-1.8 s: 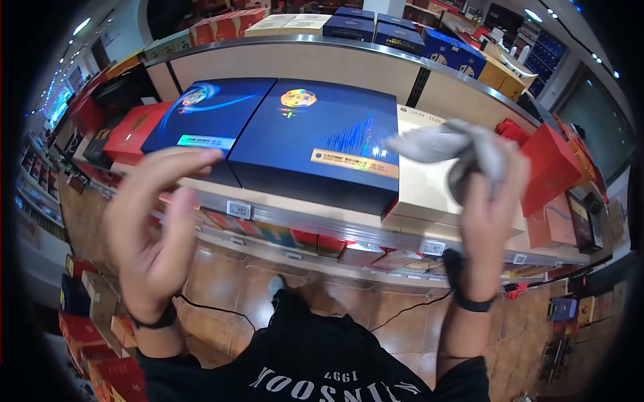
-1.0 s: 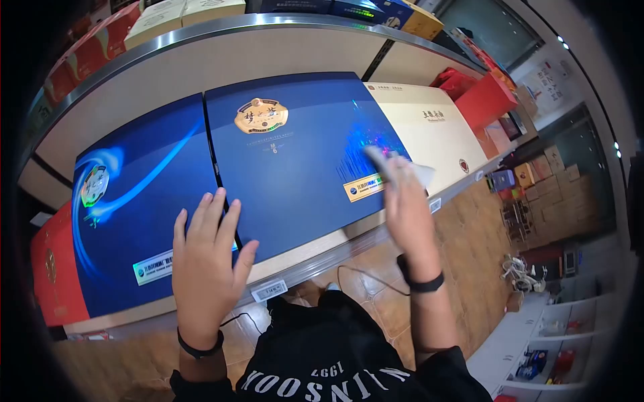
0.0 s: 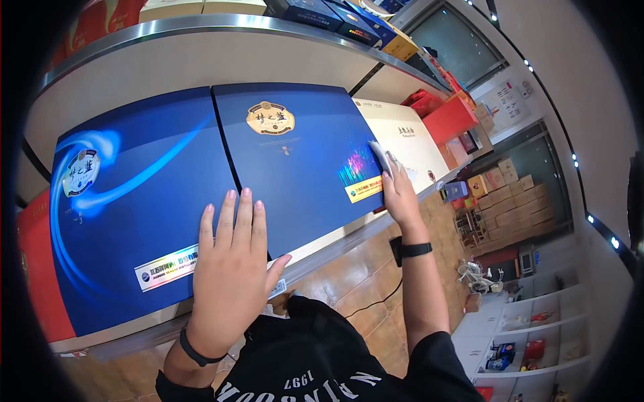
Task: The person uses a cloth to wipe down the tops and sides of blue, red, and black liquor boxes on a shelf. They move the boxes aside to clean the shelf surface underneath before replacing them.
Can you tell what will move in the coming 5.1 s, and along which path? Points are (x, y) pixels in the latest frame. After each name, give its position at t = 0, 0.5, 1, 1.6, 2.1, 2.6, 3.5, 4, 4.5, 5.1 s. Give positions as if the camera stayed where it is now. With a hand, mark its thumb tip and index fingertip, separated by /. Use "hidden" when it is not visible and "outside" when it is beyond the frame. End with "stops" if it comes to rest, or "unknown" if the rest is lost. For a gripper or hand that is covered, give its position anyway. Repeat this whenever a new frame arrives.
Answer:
gray cleaning cloth: (382, 159) (299, 199) (320, 144) (347, 154) (336, 95) (340, 89) (211, 102) (268, 178) (264, 151) (251, 84)
left hand: (281, 258)/(257, 205) (275, 269)/(255, 209) (268, 265)/(257, 218) (255, 261)/(257, 220) (256, 261)/(255, 219) (262, 261)/(256, 218) (259, 263)/(256, 221) (268, 264)/(265, 234) (265, 259)/(269, 223) (262, 259)/(266, 214)
right hand: (384, 174)/(386, 155) (306, 237)/(300, 191) (326, 162)/(321, 127) (352, 175)/(347, 145) (340, 108)/(342, 94) (340, 95)/(343, 85) (214, 113)/(214, 89) (279, 212)/(257, 170) (272, 176)/(264, 139) (251, 99)/(259, 83)

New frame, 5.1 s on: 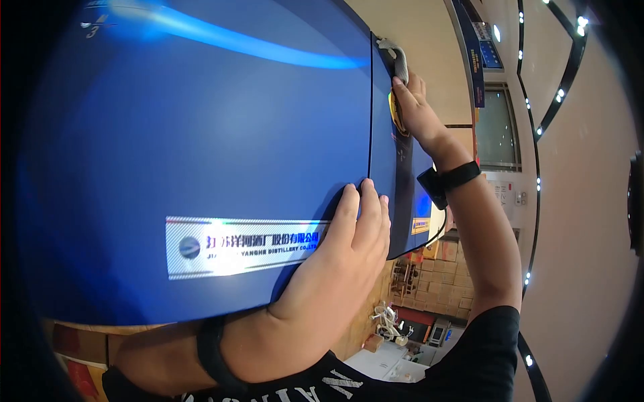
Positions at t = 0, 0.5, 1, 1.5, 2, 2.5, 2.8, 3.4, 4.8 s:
gray cleaning cloth: (399, 62) (396, 95) (384, 225) (384, 109) (393, 80) (395, 235) (426, 177) (431, 111) (413, 240)
left hand: (345, 264)/(379, 219) (353, 253)/(385, 211) (354, 254)/(377, 203) (349, 252)/(375, 203) (352, 250)/(377, 201) (361, 246)/(383, 204) (360, 232)/(379, 202) (350, 251)/(373, 203) (346, 253)/(395, 204)
right hand: (395, 78)/(398, 66) (390, 116)/(397, 89) (370, 264)/(382, 215) (389, 141)/(387, 97) (399, 102)/(398, 77) (387, 263)/(398, 218) (426, 192)/(427, 172) (426, 114)/(417, 117) (409, 243)/(419, 240)

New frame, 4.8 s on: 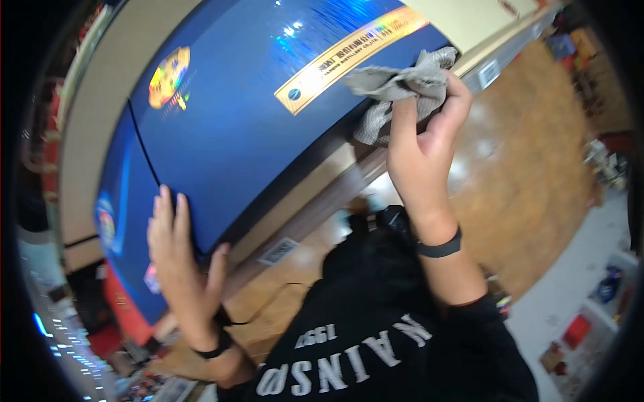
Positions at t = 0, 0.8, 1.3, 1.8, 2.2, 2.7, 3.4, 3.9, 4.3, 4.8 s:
gray cleaning cloth: (402, 90) (406, 95) (406, 99) (378, 112) (319, 164) (248, 261) (280, 230) (305, 212) (400, 92) (376, 128)
left hand: (216, 249)/(180, 195) (211, 234)/(171, 193) (212, 231)/(173, 191) unknown
right hand: (394, 105)/(422, 78) (369, 131)/(412, 85) (362, 126)/(411, 87) (390, 133)/(406, 104) (320, 192)/(324, 162) (264, 262)/(255, 258) (298, 215)/(282, 210) (324, 195)/(307, 190) (405, 98)/(413, 72) (392, 140)/(370, 118)

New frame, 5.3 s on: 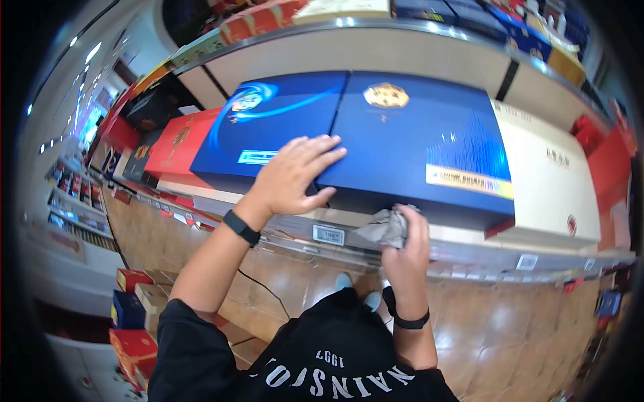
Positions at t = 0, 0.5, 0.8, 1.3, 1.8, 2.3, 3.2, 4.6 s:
gray cleaning cloth: (387, 228) (436, 194) (359, 187) (234, 156) (230, 155) (285, 165) (319, 91) (232, 121)
left hand: (327, 190)/(342, 149) (264, 232)/(261, 200) (260, 217)/(258, 185) (211, 174)/(203, 150) (201, 163)/(204, 145) (195, 164)/(200, 150) (199, 167)/(206, 138) (199, 163)/(200, 135)
right hand: (397, 242)/(402, 207) (430, 219)/(438, 175) (349, 214)/(354, 181) (226, 184)/(232, 155) (229, 170)/(230, 147) (282, 185)/(286, 154) (308, 96)/(326, 79) (234, 137)/(231, 111)

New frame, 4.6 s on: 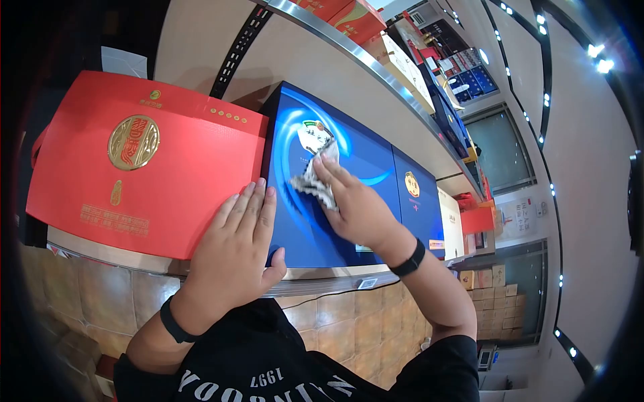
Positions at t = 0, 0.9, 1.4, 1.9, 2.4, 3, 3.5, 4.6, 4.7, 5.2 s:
gray cleaning cloth: (318, 176) (285, 123) (285, 255) (402, 229) (327, 130) (284, 183) (388, 219) (302, 154) (301, 119) (286, 215)
left hand: (274, 250)/(266, 191) (256, 240)/(264, 176) (234, 230)/(264, 195) (255, 264)/(278, 217) (263, 272)/(278, 204) (292, 263)/(267, 180) (280, 260)/(285, 205) (293, 252)/(283, 184) (291, 250)/(281, 183) (278, 232)/(275, 183)
right hand: (327, 207)/(319, 159) (288, 144)/(288, 108) (299, 283)/(288, 229) (394, 236)/(399, 222) (321, 156)/(315, 131) (270, 221)/(283, 168) (381, 235)/(391, 207) (309, 180)/(302, 139) (305, 147)/(298, 124) (278, 236)/(269, 189)

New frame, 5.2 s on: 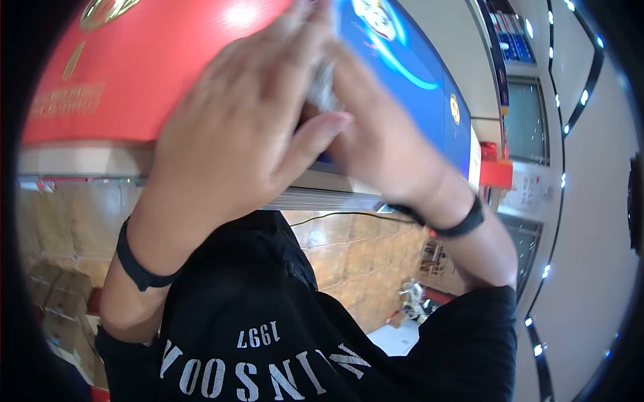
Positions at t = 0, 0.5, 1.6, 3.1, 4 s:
gray cleaning cloth: (324, 85) (382, 161) (411, 187) (406, 194) (441, 191)
left hand: (310, 106)/(324, 17) (338, 133)/(339, 71) (342, 135)/(327, 55) (322, 121)/(329, 63) (318, 118)/(322, 59)
right hand: (303, 120)/(302, 41) (357, 195)/(397, 156) (389, 202)/(422, 197) (395, 201)/(410, 191) (423, 201)/(444, 196)

